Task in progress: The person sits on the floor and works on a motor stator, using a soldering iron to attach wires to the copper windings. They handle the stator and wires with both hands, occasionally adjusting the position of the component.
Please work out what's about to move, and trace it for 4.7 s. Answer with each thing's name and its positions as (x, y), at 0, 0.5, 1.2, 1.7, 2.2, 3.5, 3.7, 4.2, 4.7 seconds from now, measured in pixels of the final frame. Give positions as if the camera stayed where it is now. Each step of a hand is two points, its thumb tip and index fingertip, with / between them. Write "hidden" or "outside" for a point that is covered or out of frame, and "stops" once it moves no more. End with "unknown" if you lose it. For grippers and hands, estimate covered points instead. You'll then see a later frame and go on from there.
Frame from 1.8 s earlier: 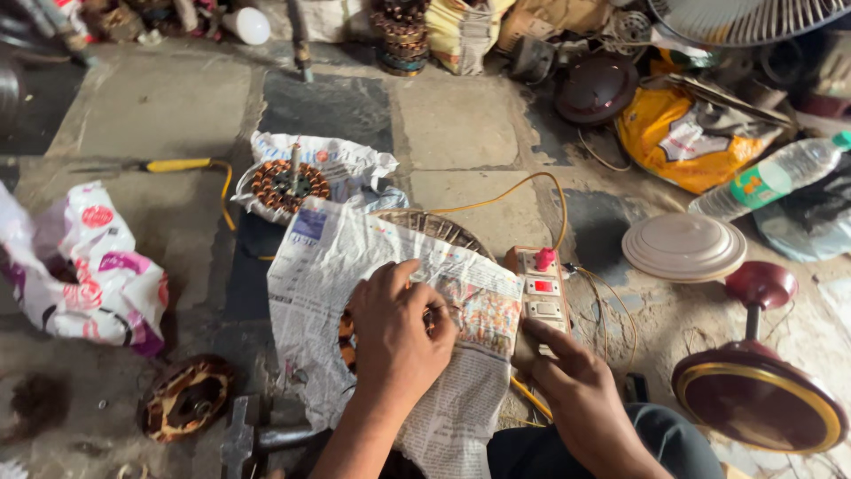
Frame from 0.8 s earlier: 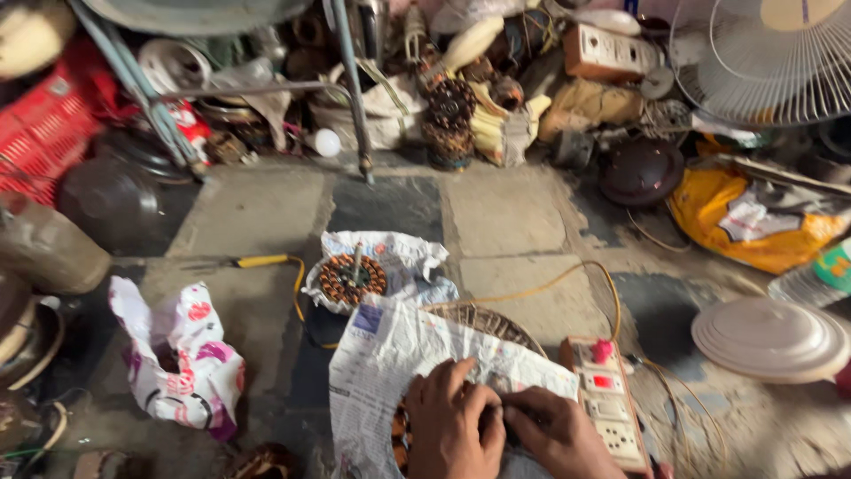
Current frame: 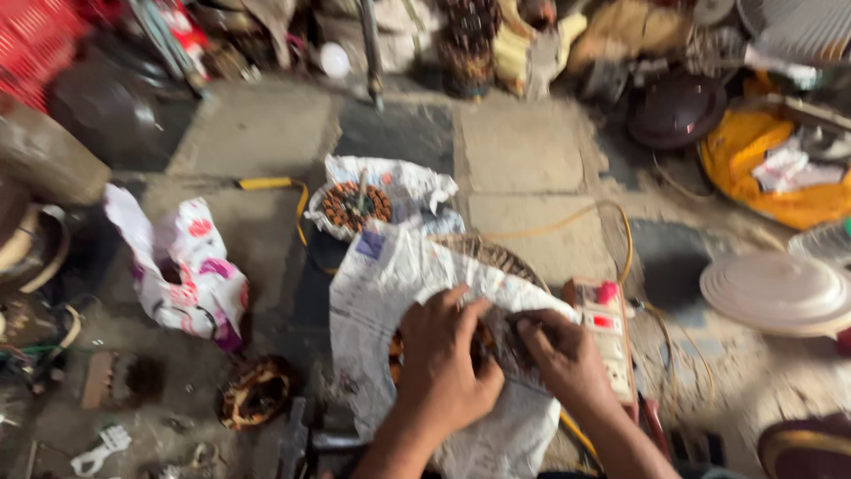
copper-wound stator with red lead wires: (439, 354) (432, 358) (430, 363) (431, 362) (433, 362) outside outside (454, 416) (433, 420)
small dark piece of sandpaper: (519, 327) (506, 344) (502, 353) (522, 320) (524, 329) hidden hidden (560, 414) (493, 407)
left hand: (489, 361)/(480, 306) (487, 353)/(456, 295) (485, 361)/(455, 298) (489, 358)/(455, 299) (491, 357)/(456, 301) (479, 421)/(482, 326) outside/(619, 389) outside/(514, 277) outside/(480, 306)
right hand: (526, 329)/(520, 328) (505, 342)/(503, 331) (496, 344)/(493, 342) (522, 322)/(520, 318) (507, 327)/(504, 327) (558, 397)/(554, 380) (551, 390)/(549, 371) (569, 419)/(560, 398) (486, 402)/(486, 371)

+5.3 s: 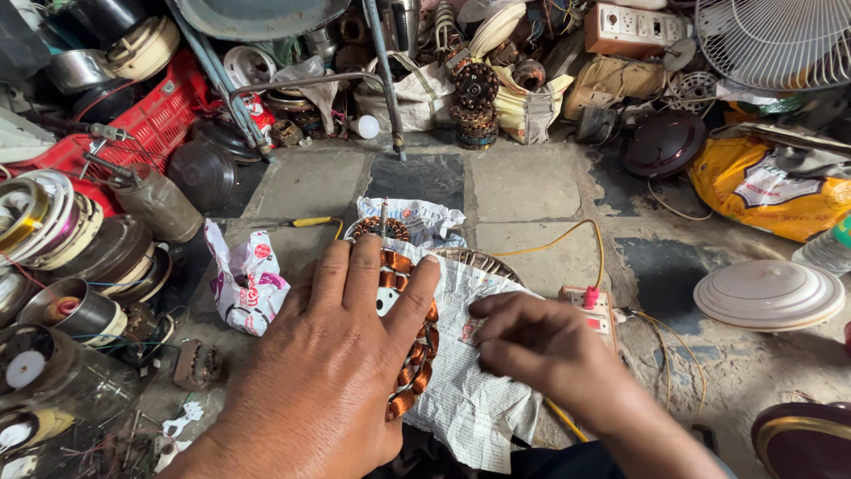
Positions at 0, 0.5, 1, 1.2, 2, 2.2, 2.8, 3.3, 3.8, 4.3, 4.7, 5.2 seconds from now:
copper-wound stator with red lead wires: (402, 330) (405, 339) (399, 331) (404, 333) (408, 417) (425, 436) (431, 451) (428, 459) (423, 464) (425, 467) (407, 443) (454, 379)
small dark piece of sandpaper: (487, 362) (462, 362) (457, 373) (451, 369) (534, 398) (543, 428) (538, 419) (515, 442) hidden hidden hidden (494, 420)
left hand: (379, 416)/(418, 257) (383, 416)/(421, 263) (368, 399)/(422, 259) (375, 403)/(421, 266) outside/(396, 343) outside/(417, 356) outside/(422, 370) outside/(423, 375) outside/(409, 388) outside/(415, 382) outside/(405, 365) (420, 369)/(450, 316)
right hand: (487, 350)/(486, 341) (459, 358)/(454, 319) (453, 354)/(455, 346) (445, 355)/(446, 329) (531, 372)/(524, 370) (535, 426)/(524, 416) (521, 412)/(508, 403) (508, 464)/(488, 449) (547, 403)/(532, 396) (517, 469)/(487, 458) (525, 385)/(501, 333) (487, 402)/(487, 375)

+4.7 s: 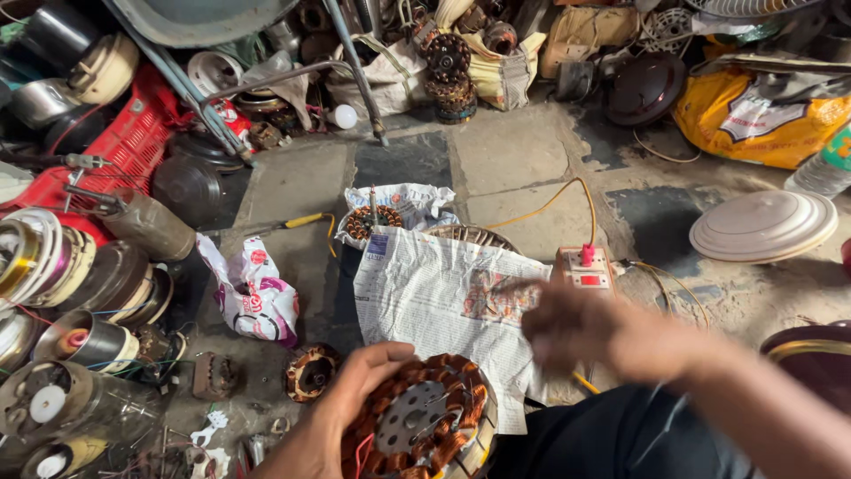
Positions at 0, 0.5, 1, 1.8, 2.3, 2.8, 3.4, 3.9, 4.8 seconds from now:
copper-wound stator with red lead wires: (420, 418) (462, 351) (452, 337) (437, 320) (436, 313) (441, 313) (439, 315) (443, 317) (449, 327)
small dark piece of sandpaper: hidden (506, 384) (490, 385) (532, 398) (528, 425) (525, 449) (498, 347) (496, 354) (547, 386)
left hand: (395, 472)/(410, 344) (425, 346)/(450, 291) (431, 307)/(385, 275) (461, 364)/(408, 285) (462, 358)/(408, 280) (464, 357)/(413, 281) (461, 358)/(407, 280) (472, 360)/(413, 282) (477, 378)/(417, 289)
right hand: (529, 346)/(500, 300) (498, 369)/(494, 343) (486, 368)/(490, 350) (541, 378)/(536, 364) (549, 450)/(533, 431) (555, 420)/(532, 422) (505, 361)/(508, 359) (488, 343)/(488, 322) (558, 363)/(549, 353)

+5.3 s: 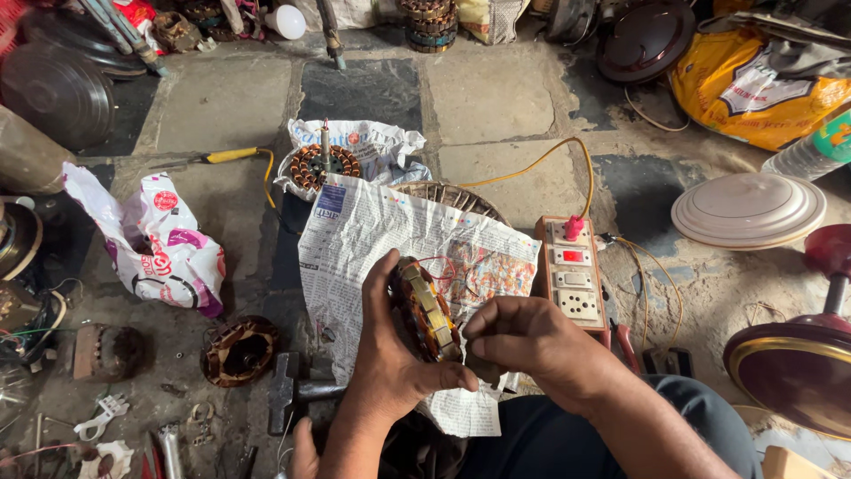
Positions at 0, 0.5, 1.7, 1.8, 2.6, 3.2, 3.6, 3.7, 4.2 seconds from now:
copper-wound stator with red lead wires: (424, 313) (426, 312) (453, 347) (463, 348) (427, 327) (388, 367) (383, 362) (382, 361) (376, 355)
small dark piece of sandpaper: (483, 366) (532, 354) (494, 356) (486, 354) (626, 299) hidden hidden hidden hidden
left hand: (462, 392)/(387, 255) (468, 384)/(391, 260) (388, 309)/(429, 289) (410, 297)/(443, 286) (460, 355)/(380, 272) (453, 391)/(271, 294) unknown
right hand: (479, 346)/(468, 332) (525, 336)/(522, 324) (499, 347)/(496, 332) (492, 345)/(486, 330) (611, 280)/(607, 253) (493, 394)/(481, 372) unknown

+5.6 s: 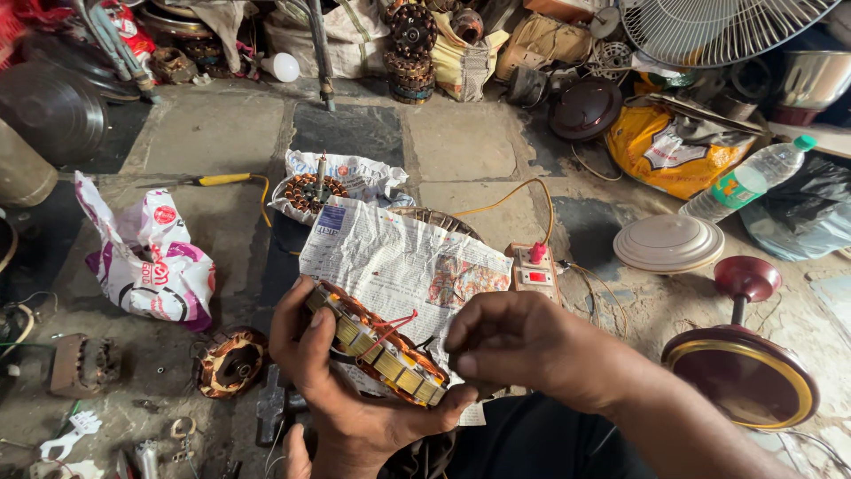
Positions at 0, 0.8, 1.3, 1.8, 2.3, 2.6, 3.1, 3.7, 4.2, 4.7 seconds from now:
copper-wound stator with red lead wires: (379, 346) (382, 330) (385, 331) (400, 347) (400, 345) (411, 349) (402, 347) (400, 350) (406, 362) (411, 360)
small dark piece of sandpaper: (476, 381) (512, 379) (503, 381) (490, 385) (476, 383) (489, 377) (481, 374) (484, 383) (487, 392) (490, 397)
left hand: (470, 394)/(323, 312) (324, 327)/(348, 294) (346, 320)/(343, 294) (472, 389)/(329, 299) (479, 376)/(336, 296) (482, 386)/(349, 299) (480, 384)/(344, 299) (478, 392)/(350, 304) (485, 406)/(382, 351) (486, 415)/(394, 347)
right hand: (467, 364)/(455, 346) (533, 367)/(521, 360) (524, 382)/(499, 372) (496, 372)/(486, 363) (482, 373)/(472, 370) (490, 360)/(483, 366) (485, 379)/(472, 381) (543, 330)/(532, 340) (482, 383)/(473, 385) (483, 379)/(475, 390)

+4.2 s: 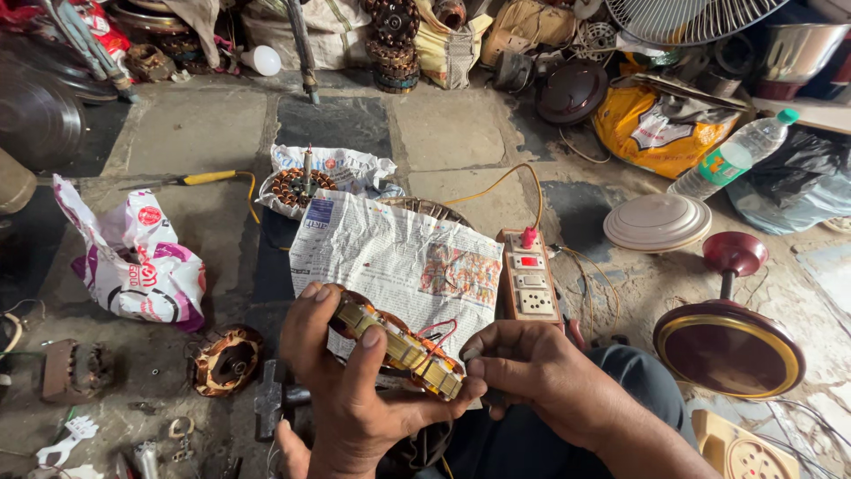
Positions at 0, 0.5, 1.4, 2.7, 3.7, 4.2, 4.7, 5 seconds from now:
copper-wound stator with red lead wires: (399, 346) (404, 344) (415, 331) (412, 321) (404, 338) (422, 334) (427, 341) (430, 345)
small dark piece of sandpaper: (481, 373) (484, 377) hidden (558, 279) (542, 305) (535, 317) (507, 345) (499, 360)
left hand: (479, 385)/(374, 335) (480, 394)/(386, 331) (410, 317)/(375, 282) (468, 343)/(360, 275) (492, 382)/(350, 299) (368, 319)/(399, 294) (501, 377)/(367, 298) (510, 397)/(401, 313)
right hand: (477, 364)/(468, 367) (477, 360)/(470, 372) (514, 318)/(482, 310) (552, 271)/(549, 264) (542, 281)/(542, 251) (551, 299)/(533, 298) (501, 347)/(496, 347) (506, 351)/(490, 362)

